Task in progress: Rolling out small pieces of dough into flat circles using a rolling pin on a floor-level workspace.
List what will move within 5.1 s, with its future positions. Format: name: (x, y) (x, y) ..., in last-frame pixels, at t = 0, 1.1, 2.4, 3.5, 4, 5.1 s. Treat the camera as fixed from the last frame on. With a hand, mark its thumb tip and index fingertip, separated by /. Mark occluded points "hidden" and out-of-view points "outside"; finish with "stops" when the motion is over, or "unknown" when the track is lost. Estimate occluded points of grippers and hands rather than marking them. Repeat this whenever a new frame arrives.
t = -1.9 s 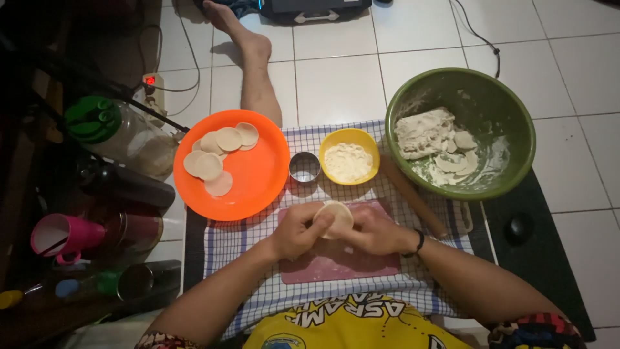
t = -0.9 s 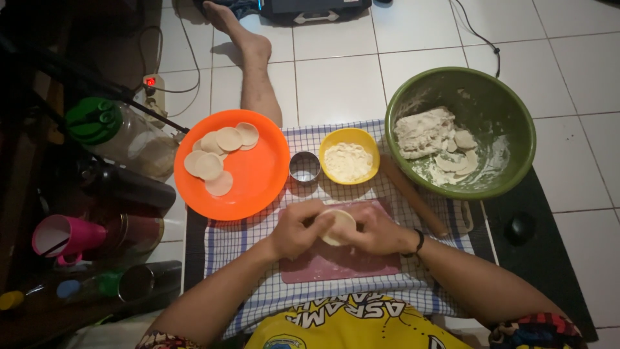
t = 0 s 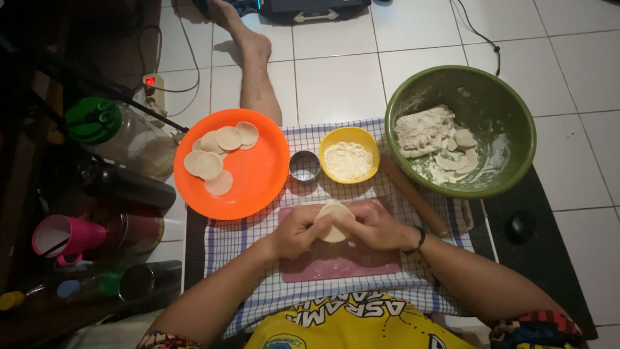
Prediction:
right hand: (334, 222)/(348, 234) (330, 235)/(343, 237) (336, 226)/(343, 232) (335, 225)/(345, 233) (337, 231)/(345, 239) (332, 232)/(346, 237)

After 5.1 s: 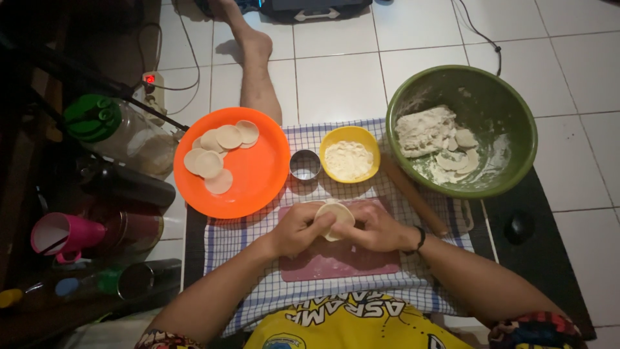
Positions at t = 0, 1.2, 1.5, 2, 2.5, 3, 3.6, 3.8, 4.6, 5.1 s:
flat round dough disc: (335, 221) (340, 222) (341, 222) (339, 221) (339, 221) (337, 208) (341, 223) (341, 230) (340, 238) (338, 235)
left hand: (334, 215)/(324, 235) (344, 214)/(334, 231) (344, 216)/(333, 231) (343, 218)/(336, 229) (343, 220)/(336, 229) (338, 213)/(341, 214) (338, 212)/(342, 214) (343, 221)/(341, 221) (349, 230)/(336, 238) (346, 224)/(333, 239)
right hand: (334, 230)/(348, 236) (465, 348)/outside outside (370, 173)/(375, 177) unknown

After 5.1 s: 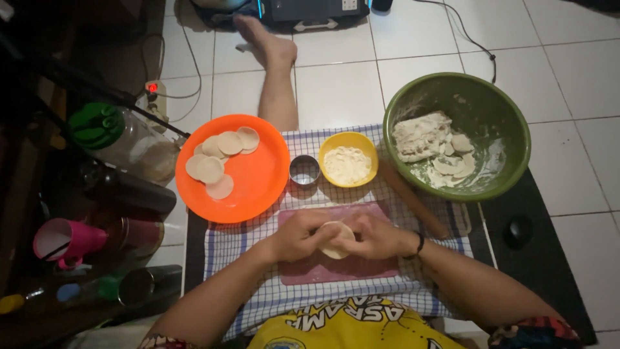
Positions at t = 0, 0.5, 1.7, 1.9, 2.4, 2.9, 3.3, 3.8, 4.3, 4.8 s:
flat round dough disc: (335, 239) (335, 223) (334, 227) (338, 228) (335, 234) (337, 226) (336, 231) (339, 222) (336, 228) (338, 228)
left hand: (341, 228)/(329, 243) (333, 219)/(327, 231) (334, 223)/(325, 239) (333, 216)/(324, 235) (337, 220)/(329, 231) (335, 219)/(325, 232) (336, 223)/(326, 237) (333, 221)/(323, 237) (337, 218)/(332, 227) (333, 215)/(325, 232)
right hand: (334, 246)/(348, 249) (338, 230)/(347, 240) (338, 233)/(348, 242) (336, 237)/(349, 245) (329, 237)/(341, 246) (336, 229)/(342, 237) (327, 236)/(339, 244) (337, 229)/(349, 240) (333, 232)/(347, 242) (337, 219)/(345, 235)

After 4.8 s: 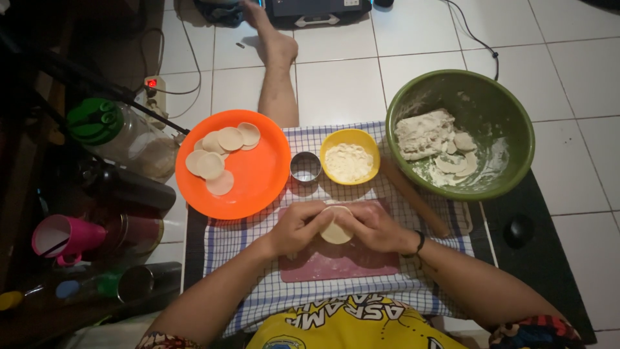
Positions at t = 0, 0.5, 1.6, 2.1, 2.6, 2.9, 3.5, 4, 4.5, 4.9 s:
left hand: (333, 211)/(324, 229) (334, 216)/(327, 231) (334, 223)/(315, 240) (338, 220)/(327, 236) (336, 220)/(327, 233) (333, 212)/(329, 223) (337, 213)/(326, 231) (336, 220)/(329, 224) (333, 215)/(332, 221) (333, 212)/(333, 215)
right hand: (337, 216)/(345, 232) (337, 222)/(347, 240) (337, 225)/(348, 237) (336, 240)/(345, 238) (334, 231)/(347, 239) (338, 218)/(347, 233) (334, 216)/(342, 237) (329, 230)/(338, 242) (336, 223)/(343, 241) (337, 223)/(341, 232)

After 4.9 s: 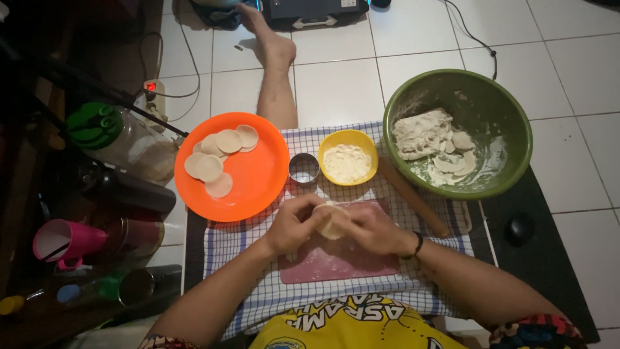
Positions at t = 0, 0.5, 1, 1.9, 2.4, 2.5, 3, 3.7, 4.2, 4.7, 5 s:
right hand: (337, 223)/(340, 232) (329, 229)/(333, 239) (330, 228)/(337, 241) (329, 227)/(341, 239) (331, 232)/(341, 242) (330, 233)/(341, 242) (332, 229)/(333, 238) (333, 227)/(341, 234) (338, 215)/(348, 230) (338, 227)/(355, 240) (335, 231)/(349, 239)

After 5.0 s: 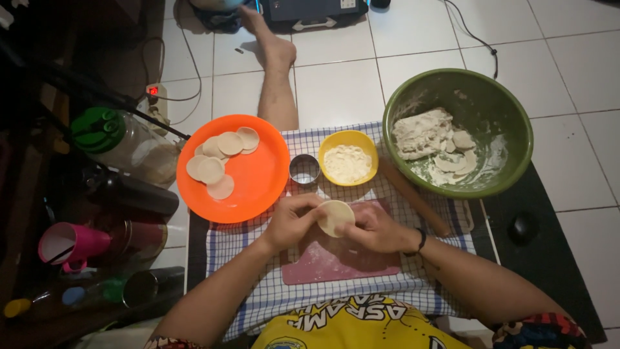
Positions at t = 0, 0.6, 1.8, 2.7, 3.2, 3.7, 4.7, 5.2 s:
right hand: (335, 229)/(350, 237) (333, 230)/(349, 238) (332, 229)/(345, 236) (335, 227)/(349, 236) (337, 218)/(348, 231) (337, 223)/(337, 228) (332, 220)/(348, 234) (331, 227)/(341, 236)

